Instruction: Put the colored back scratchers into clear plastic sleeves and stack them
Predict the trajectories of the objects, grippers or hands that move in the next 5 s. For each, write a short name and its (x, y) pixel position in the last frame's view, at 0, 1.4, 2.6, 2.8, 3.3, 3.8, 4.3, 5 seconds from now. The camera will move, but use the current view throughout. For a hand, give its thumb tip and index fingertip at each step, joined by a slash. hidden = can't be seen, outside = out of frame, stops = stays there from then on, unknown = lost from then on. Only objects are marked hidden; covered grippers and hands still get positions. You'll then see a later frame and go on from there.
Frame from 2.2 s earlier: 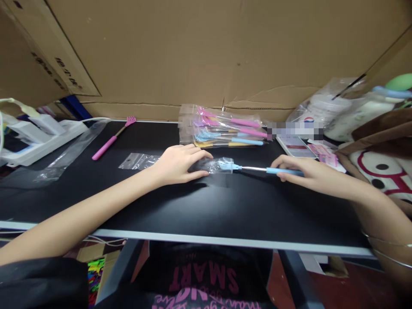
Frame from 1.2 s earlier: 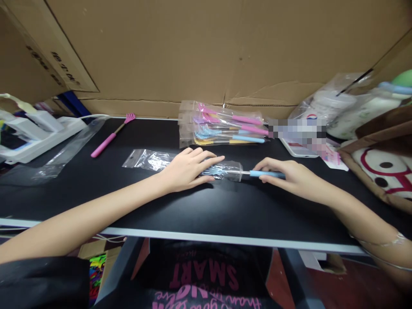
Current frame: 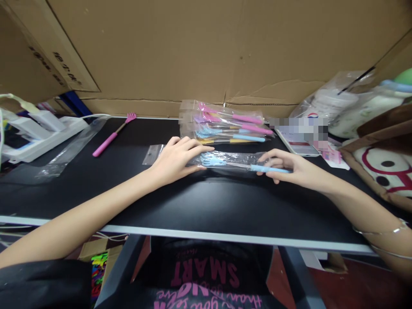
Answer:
blue back scratcher: (245, 166) (239, 159) (233, 163) (233, 161) (226, 156) (225, 155) (220, 164) (219, 169)
clear plastic sleeve: (205, 159) (229, 159) (230, 165) (230, 163) (221, 156) (221, 159) (215, 165) (214, 174)
left hand: (205, 165)/(211, 149) (199, 158)/(205, 147) (209, 169)/(214, 157) (203, 170)/(209, 151) (197, 166)/(199, 152) (196, 157)/(194, 155) (200, 168)/(201, 160) (205, 181)/(213, 167)
right hand: (263, 173)/(259, 164) (270, 163)/(262, 157) (268, 165)/(251, 161) (268, 163)/(253, 159) (283, 138)/(263, 148) (268, 152)/(265, 152) (261, 170)/(264, 175) (263, 171)/(265, 174)

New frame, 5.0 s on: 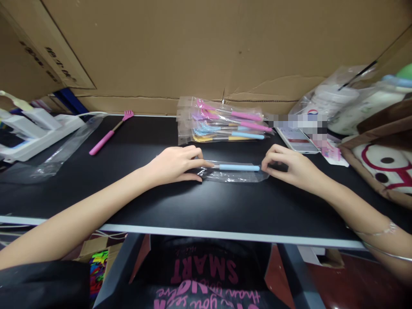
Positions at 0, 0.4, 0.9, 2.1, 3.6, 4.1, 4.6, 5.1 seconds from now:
blue back scratcher: (218, 167) (218, 167) (217, 168) (222, 165) (230, 101) (227, 105) stops
clear plastic sleeve: (212, 172) (211, 173) (211, 174) (214, 163) (224, 100) (221, 105) stops
left hand: (204, 179)/(211, 165) (205, 177)/(211, 166) (206, 177)/(212, 165) (193, 163)/(195, 154) (195, 95)/(196, 87) (194, 88)/(196, 93) (163, 88)/(165, 89) (102, 140)/(95, 132)
right hand: (262, 169)/(264, 172) (259, 168)/(261, 171) (252, 175)/(253, 173) (261, 157)/(262, 166) (258, 96)/(262, 90) (256, 105)/(254, 101) (266, 102)/(260, 101) (277, 200)/(264, 186)

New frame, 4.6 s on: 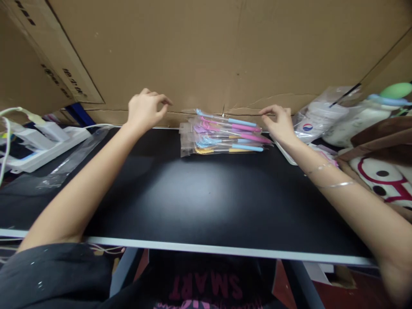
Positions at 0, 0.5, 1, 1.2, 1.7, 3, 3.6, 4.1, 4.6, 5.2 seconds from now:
pink back scratcher: (117, 144) (116, 144) (123, 151) (139, 158) (182, 158) (252, 175) (255, 169) (262, 181) (258, 182) (255, 181)
clear plastic sleeve: (72, 159) (81, 156) (111, 174) (139, 187) (198, 199) (171, 186) (175, 183) (175, 176) (177, 174) (181, 170)
left hand: (168, 105)/(169, 105) (107, 151)/(100, 144) (127, 167)/(125, 162) (149, 178)/(151, 169) (205, 219)/(210, 194) (191, 196)/(192, 179) (209, 194)/(208, 176) (208, 185)/(208, 168) (208, 186)/(213, 169) (208, 184)/(216, 170)
right hand: (263, 117)/(258, 116) (278, 213)/(265, 199) (277, 218)/(265, 206) (277, 218)/(266, 206) (255, 204)/(245, 198) (275, 177)/(269, 173) (267, 171)/(269, 170) (276, 185)/(275, 183) (271, 185)/(270, 184) (266, 184)/(266, 183)

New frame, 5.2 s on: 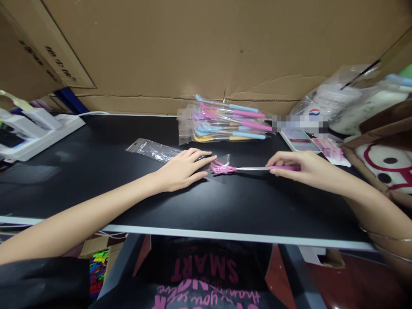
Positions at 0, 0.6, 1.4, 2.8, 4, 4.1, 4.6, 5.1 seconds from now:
pink back scratcher: (256, 168) (248, 168) (247, 165) (241, 167) (235, 167) (235, 166) stops
clear plastic sleeve: (178, 157) (176, 163) (189, 158) (213, 161) (213, 165) (213, 165) (214, 167) (212, 165)
left hand: (208, 172)/(216, 158) (213, 173)/(222, 159) (202, 167)/(208, 151) (203, 169)/(207, 153) (202, 165)/(208, 158) (202, 166)/(210, 158) (201, 170)/(215, 158) (194, 163)/(215, 149)
right hand: (268, 171)/(268, 171) (261, 171)/(260, 170) (262, 172)/(261, 168) (259, 174)/(255, 167) (261, 174)/(259, 170) (260, 171)/(258, 169) (259, 169)/(257, 169) (260, 166)/(258, 168)

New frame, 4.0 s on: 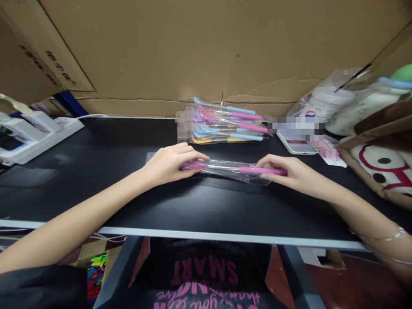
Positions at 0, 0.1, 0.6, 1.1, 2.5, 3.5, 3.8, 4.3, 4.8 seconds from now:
pink back scratcher: (233, 168) (233, 167) (231, 168) (230, 165) (228, 169) (224, 172) (223, 170) (224, 166) (224, 165)
clear plastic sleeve: (211, 167) (211, 166) (212, 169) (210, 166) (216, 171) (209, 175) (209, 171) stops
left hand: (200, 167)/(206, 160) (200, 167)/(208, 159) (199, 171)/(213, 160) (192, 164)/(213, 151) (208, 177)/(219, 158) (205, 186)/(200, 172) (205, 183)/(202, 167) (209, 179)/(203, 164) (206, 182)/(204, 165)
right hand: (258, 175)/(257, 171) (257, 172)/(256, 170) (256, 170)/(255, 170) (257, 167)/(256, 169) (256, 171)/(259, 166) (253, 171)/(262, 162) (255, 168)/(265, 158) (259, 155)/(265, 151) (261, 155)/(266, 151)

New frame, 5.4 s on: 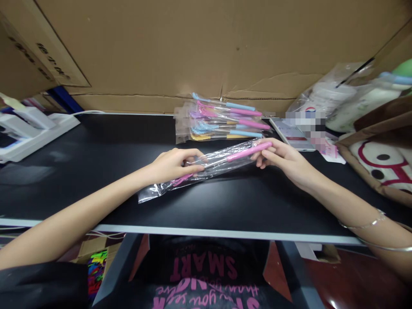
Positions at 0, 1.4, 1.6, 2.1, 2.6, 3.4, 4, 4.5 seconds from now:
pink back scratcher: (223, 160) (206, 164) (205, 164) (206, 165) (205, 165) (215, 163) (229, 102) (228, 110)
clear plastic sleeve: (209, 167) (197, 165) (195, 165) (196, 166) (194, 166) (206, 158) (222, 101) (222, 109)
left hand: (205, 168)/(205, 163) (211, 181)/(219, 165) (213, 178)/(220, 169) (215, 178)/(224, 173) (214, 170)/(216, 170) (204, 161)/(203, 149) (198, 101)/(199, 85) (207, 107)/(211, 98)
right hand: (258, 151)/(252, 148) (251, 172)/(250, 178) (249, 173)/(247, 176) (236, 172)/(245, 173) (237, 180)/(242, 176) (243, 153)/(243, 157) (256, 94)/(259, 95) (256, 104)/(255, 104)

